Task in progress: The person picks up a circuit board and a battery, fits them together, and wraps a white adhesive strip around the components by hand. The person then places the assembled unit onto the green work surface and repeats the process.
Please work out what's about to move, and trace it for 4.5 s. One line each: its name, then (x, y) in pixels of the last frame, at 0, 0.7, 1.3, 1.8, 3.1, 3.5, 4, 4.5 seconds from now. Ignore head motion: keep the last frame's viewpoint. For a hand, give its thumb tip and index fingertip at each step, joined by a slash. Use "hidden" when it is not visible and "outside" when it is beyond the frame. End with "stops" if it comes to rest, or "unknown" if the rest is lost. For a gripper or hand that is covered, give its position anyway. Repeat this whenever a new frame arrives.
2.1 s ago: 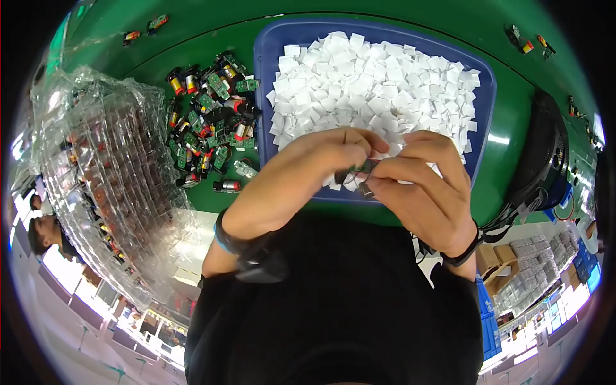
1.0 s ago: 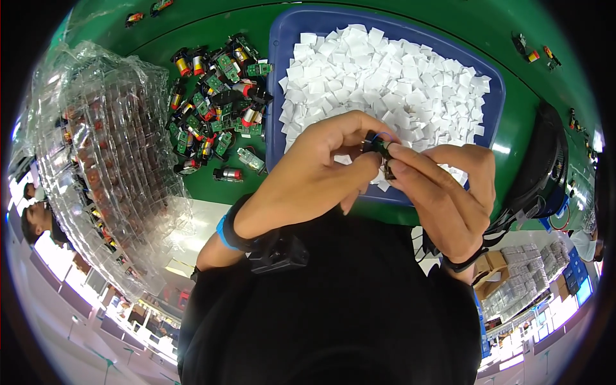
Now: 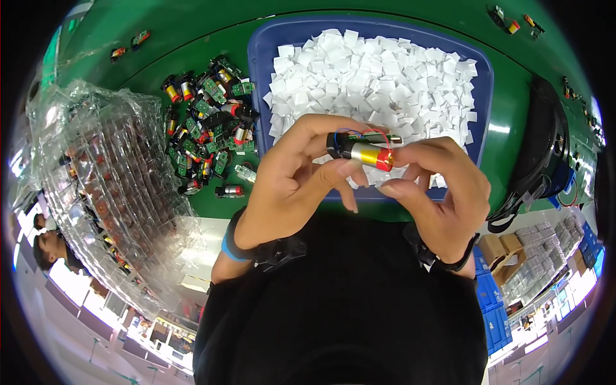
circuit board with battery: (363, 151) (367, 149) (369, 146) (366, 172) (361, 160) (363, 147) hidden hidden
left hand: (352, 163)/(359, 123) (353, 163)/(348, 120) (357, 167)/(353, 124) (348, 179)/(363, 154) (366, 173)/(363, 151) (368, 155)/(363, 137) outside/(179, 10) outside
right hand: (384, 183)/(399, 152) (379, 162)/(379, 145) (384, 157)/(379, 140) (374, 185)/(383, 157) (382, 175)/(372, 145) (379, 160)/(380, 131) (397, 154)/(420, 110) (420, 158)/(427, 145)

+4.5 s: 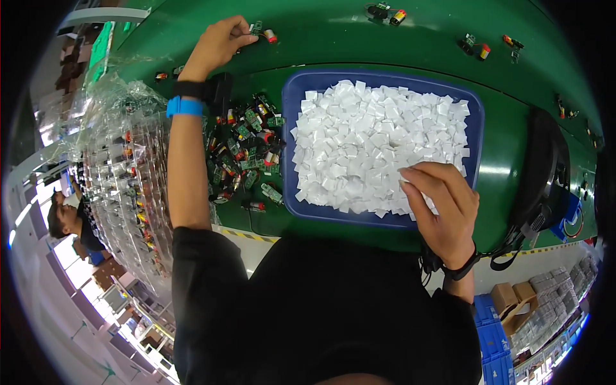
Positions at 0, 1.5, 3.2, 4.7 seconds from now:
circuit board with battery: (264, 33) (370, 181) (374, 188) (371, 179)
left hand: (254, 38)/(249, 30) (357, 184)/(351, 173) (359, 180)/(378, 163) (363, 192)/(361, 160)
right hand: (410, 183)/(411, 169) (418, 157)/(425, 145) (384, 204)/(383, 189) (378, 192)/(389, 180)

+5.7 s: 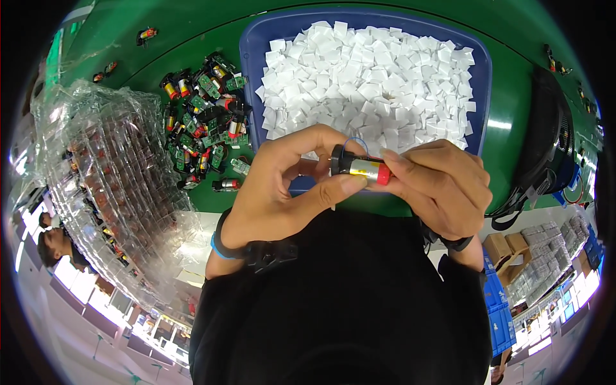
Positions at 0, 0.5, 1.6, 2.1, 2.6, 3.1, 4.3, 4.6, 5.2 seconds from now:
circuit board with battery: (361, 167) (358, 167) hidden outside stops
circuit board with battery: hidden hidden outside (344, 16) (348, 116) (328, 103) (369, 116) (384, 121) (376, 136)
left hand: (361, 185)/(361, 155) (364, 186)/(356, 160) outside (327, 18)/(309, 2) (302, 130)/(300, 124) (289, 147)/(273, 107) (356, 127)/(362, 113) (362, 169)/(370, 131) (357, 151)/(364, 119)
right hand: (376, 188)/(391, 155) (383, 176)/(383, 151) (473, 259)/(517, 273) (437, 282)/(475, 283) (347, 149)/(358, 102) (333, 125)/(339, 105) (398, 132)/(392, 91) (394, 138)/(397, 109) (384, 168)/(388, 152)

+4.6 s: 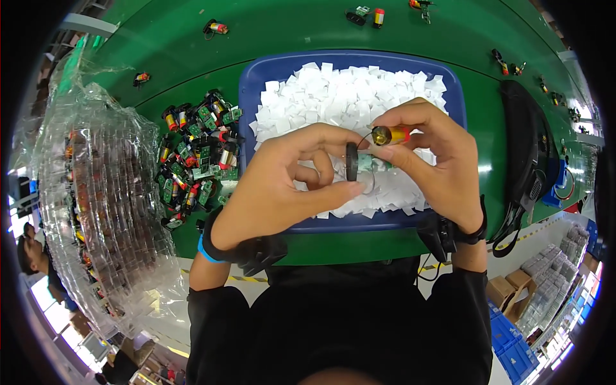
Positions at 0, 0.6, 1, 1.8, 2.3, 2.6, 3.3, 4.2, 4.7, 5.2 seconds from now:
circuit board with battery: (371, 149) (365, 165) (355, 178) (359, 173) (353, 167) (353, 171) (350, 161) (348, 152) (350, 163) (340, 158)
left hand: (353, 189)/(358, 151) (347, 175)/(352, 142) (349, 169)/(348, 125) (351, 167)/(362, 135) (341, 157)/(349, 133) (334, 172)/(344, 138) (343, 180)/(354, 150) (352, 171)/(352, 127) (349, 174)/(358, 132) (345, 171)/(351, 140)
right hand: (382, 152)/(381, 122) (375, 188)/(378, 162) (364, 170)/(369, 157) (370, 170)/(380, 151) (364, 192)/(368, 162) (367, 191)/(373, 167) (371, 168)/(377, 164) (368, 171)/(374, 153) (376, 153)/(370, 183) (369, 188)/(381, 177)

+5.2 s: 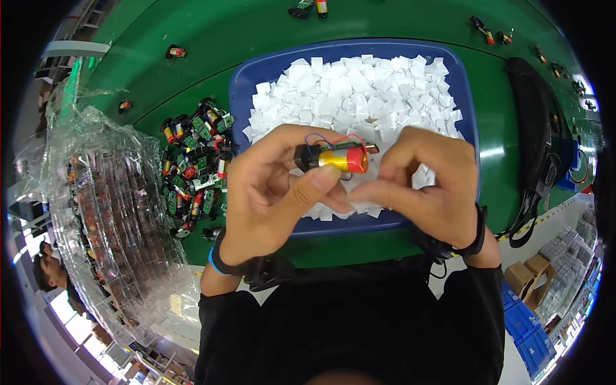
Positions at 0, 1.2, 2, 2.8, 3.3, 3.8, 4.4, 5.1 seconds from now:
circuit board with battery: (334, 158) (348, 143) (360, 159) (238, 58) (205, 37) stops
circuit board with battery: (309, 9) (309, 9) (309, 9) (287, 14) (350, 56) (343, 112) (328, 121) (350, 149)
left hand: (335, 175)/(340, 139) (335, 158)/(340, 147) (341, 145)/(351, 164) (279, 8)/(259, 8) (318, 57)/(317, 34) (319, 112)/(305, 87) (325, 139)/(329, 118) (345, 167)/(345, 142)
right hand: (366, 189)/(379, 176) (363, 174)/(366, 154) (373, 170)/(373, 161) (402, 111)/(404, 102) (387, 62)/(391, 41) (405, 117)/(389, 107) (385, 124)/(374, 111) (384, 154)/(368, 115)

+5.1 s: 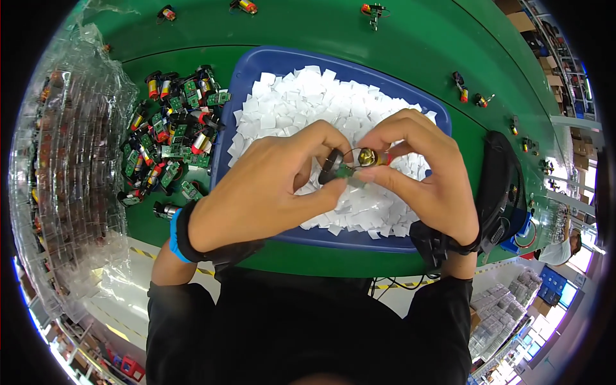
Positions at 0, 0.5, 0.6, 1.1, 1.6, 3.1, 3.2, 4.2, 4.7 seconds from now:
circuit board with battery: (348, 165) (346, 172) (344, 164) (346, 157) (354, 147) (353, 95) (348, 64) (289, 3) (289, 3)
circuit board with battery: (373, 13) (373, 13) (373, 13) (373, 13) (373, 13) (373, 13) (373, 13) (420, 66) (358, 121)
left hand: (328, 179)/(336, 156) (348, 193)/(346, 147) (344, 175)/(347, 144) (338, 170)/(356, 140) (356, 174)/(357, 142) (375, 101)/(360, 95) (371, 81)/(355, 79) (404, 81)/(411, 47) (360, 146)/(366, 109)
right hand: (369, 178)/(368, 140) (362, 202)/(371, 172) (358, 199)/(366, 175) (369, 171)/(379, 164) (373, 163)/(393, 150) (378, 171)/(398, 117) (380, 164)/(403, 107) (427, 124)/(424, 107) (381, 141)/(379, 134)

